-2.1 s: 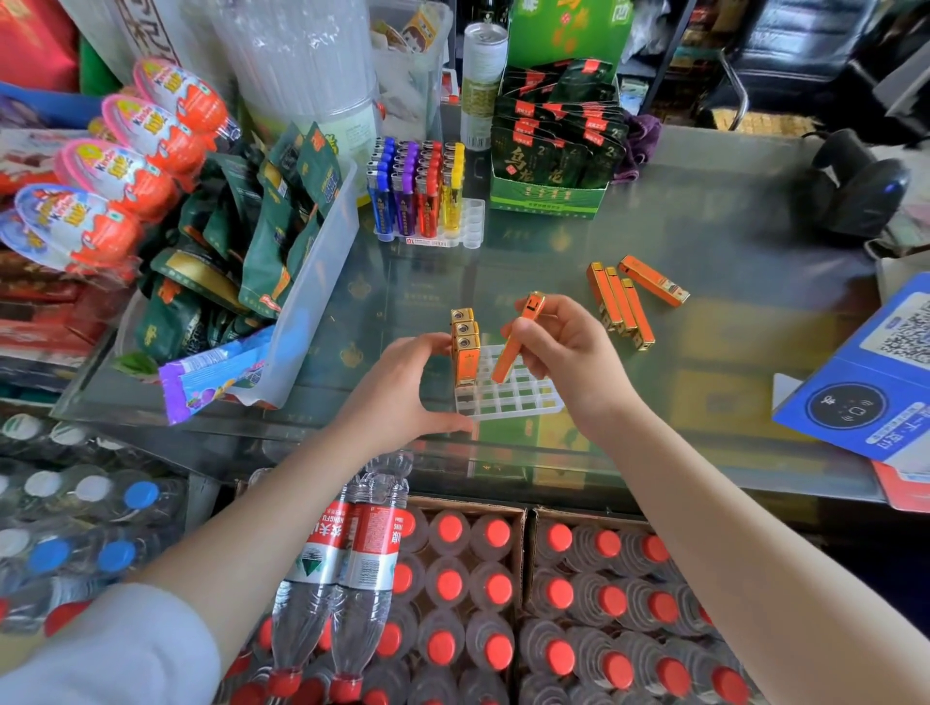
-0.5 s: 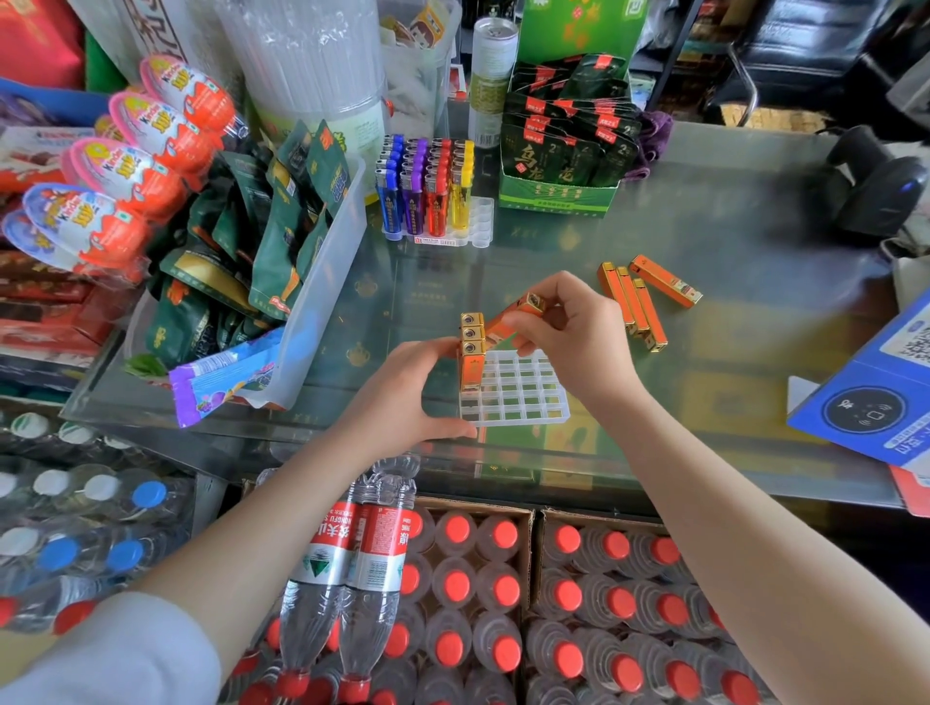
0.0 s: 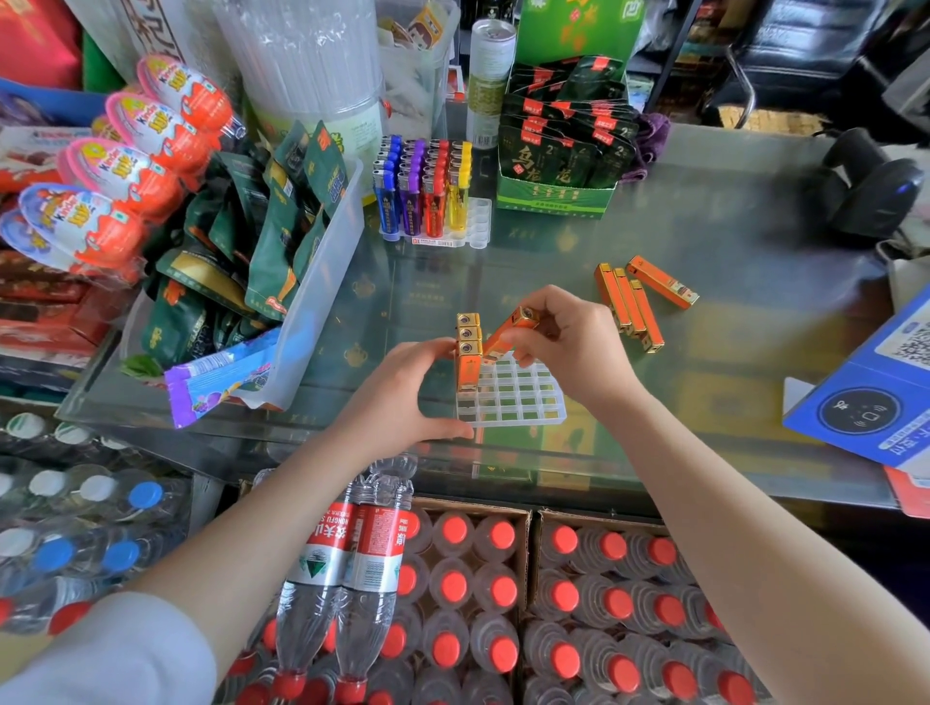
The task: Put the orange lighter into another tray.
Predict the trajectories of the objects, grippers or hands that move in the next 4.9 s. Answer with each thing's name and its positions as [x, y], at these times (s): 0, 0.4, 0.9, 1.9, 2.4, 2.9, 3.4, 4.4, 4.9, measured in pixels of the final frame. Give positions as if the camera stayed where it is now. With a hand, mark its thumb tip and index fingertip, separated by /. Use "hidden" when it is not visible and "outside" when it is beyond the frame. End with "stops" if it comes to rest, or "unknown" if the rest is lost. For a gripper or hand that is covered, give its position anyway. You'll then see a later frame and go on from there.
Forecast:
orange lighter: [510, 329] [501, 324] [500, 330] [519, 310] stops
orange lighter: [613, 295] [613, 295] [613, 295] [565, 285] [524, 336] [519, 350] [515, 334] [520, 327] [520, 327]
orange lighter: [629, 299] [629, 299] [629, 299] [629, 299] [629, 299] [629, 299] [629, 299] [576, 305] [569, 341]
clear plastic grid tray: [510, 390] [510, 389] [514, 393] [529, 378] [519, 390] [516, 389] [516, 387] [529, 376] [525, 380]
left hand: [475, 427]/[468, 343] [475, 429]/[467, 346] [480, 429]/[472, 345] [495, 417]/[485, 334] stops
right hand: [503, 331]/[515, 323] [500, 331]/[496, 322] [493, 339]/[494, 322] [561, 296]/[559, 290] [517, 350]/[516, 343] [513, 348]/[529, 339] [509, 340]/[526, 343] [601, 314]/[594, 313] [557, 335]/[550, 332]

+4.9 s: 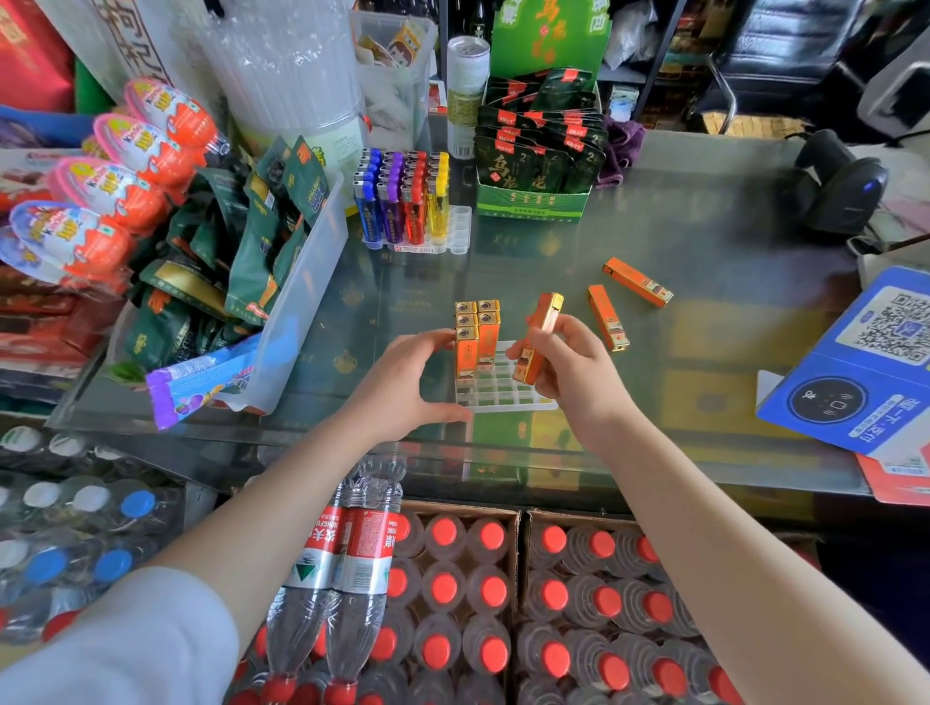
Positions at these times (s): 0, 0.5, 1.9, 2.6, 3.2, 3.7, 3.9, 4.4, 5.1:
orange lighter: [538, 337] [503, 351] [485, 339] stops
orange lighter: [607, 317] [607, 317] [562, 313] [489, 367] [471, 375] [466, 362] stops
orange lighter: [638, 282] [638, 282] [638, 282] [638, 282] [638, 282] [638, 282] [638, 282] [626, 274] [548, 340]
clear plastic grid tray: [503, 379] [497, 385] [508, 376] [488, 395] [502, 377] [486, 396] [509, 377] [518, 367] [516, 375]
right hand: [531, 334]/[525, 331] [500, 359]/[511, 343] [568, 322]/[576, 323] [489, 381]/[489, 356] [465, 375]/[473, 372] [458, 354]/[498, 334] [530, 315]/[542, 322] [628, 298]/[650, 267] [547, 345]/[553, 333]

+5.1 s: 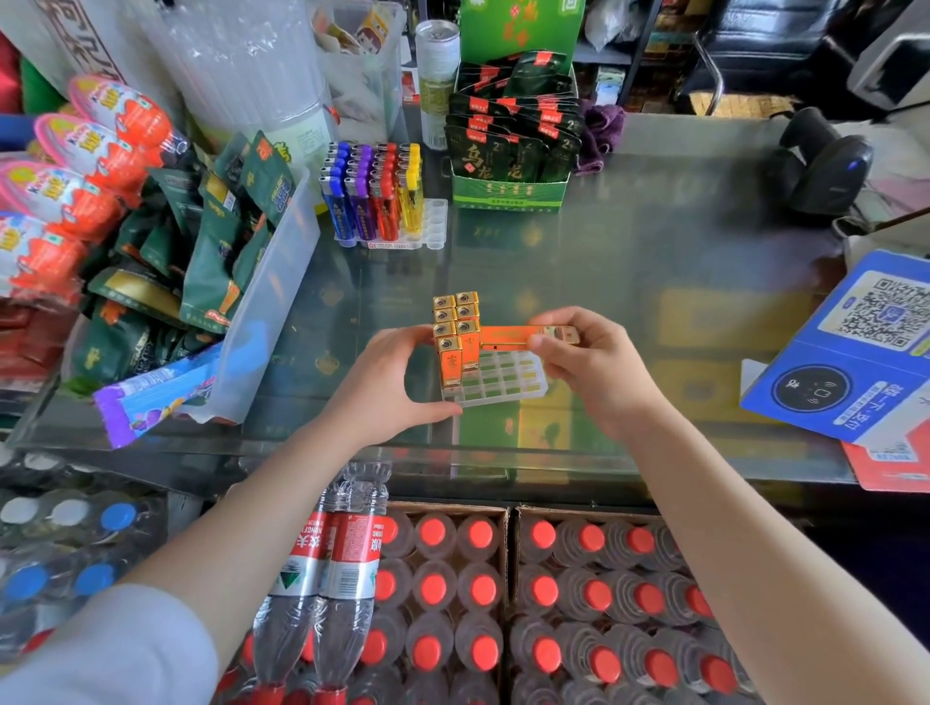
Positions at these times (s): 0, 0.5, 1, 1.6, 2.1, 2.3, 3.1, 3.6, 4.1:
orange lighter: [523, 337] [472, 358] [461, 364] [466, 351] [513, 328] [503, 322] [467, 355] [457, 358] [425, 329]
clear plastic grid tray: [494, 374] [483, 387] [477, 390] [478, 386] [477, 374] [477, 374] [476, 384] [469, 387] [446, 343]
left hand: [466, 403]/[451, 338] [452, 414]/[431, 342] [449, 414]/[428, 342] [450, 413]/[429, 342] [447, 412]/[426, 343] [447, 413]/[428, 343] [448, 411]/[428, 342] [448, 414]/[430, 345] [424, 379]/[413, 331]
right hand: [524, 342]/[529, 330] [479, 353]/[478, 340] [464, 364]/[467, 326] [462, 340]/[484, 321] [513, 323]/[499, 314] [510, 334]/[516, 322] [469, 354]/[472, 315] [457, 360]/[469, 337] [480, 376]/[489, 353]

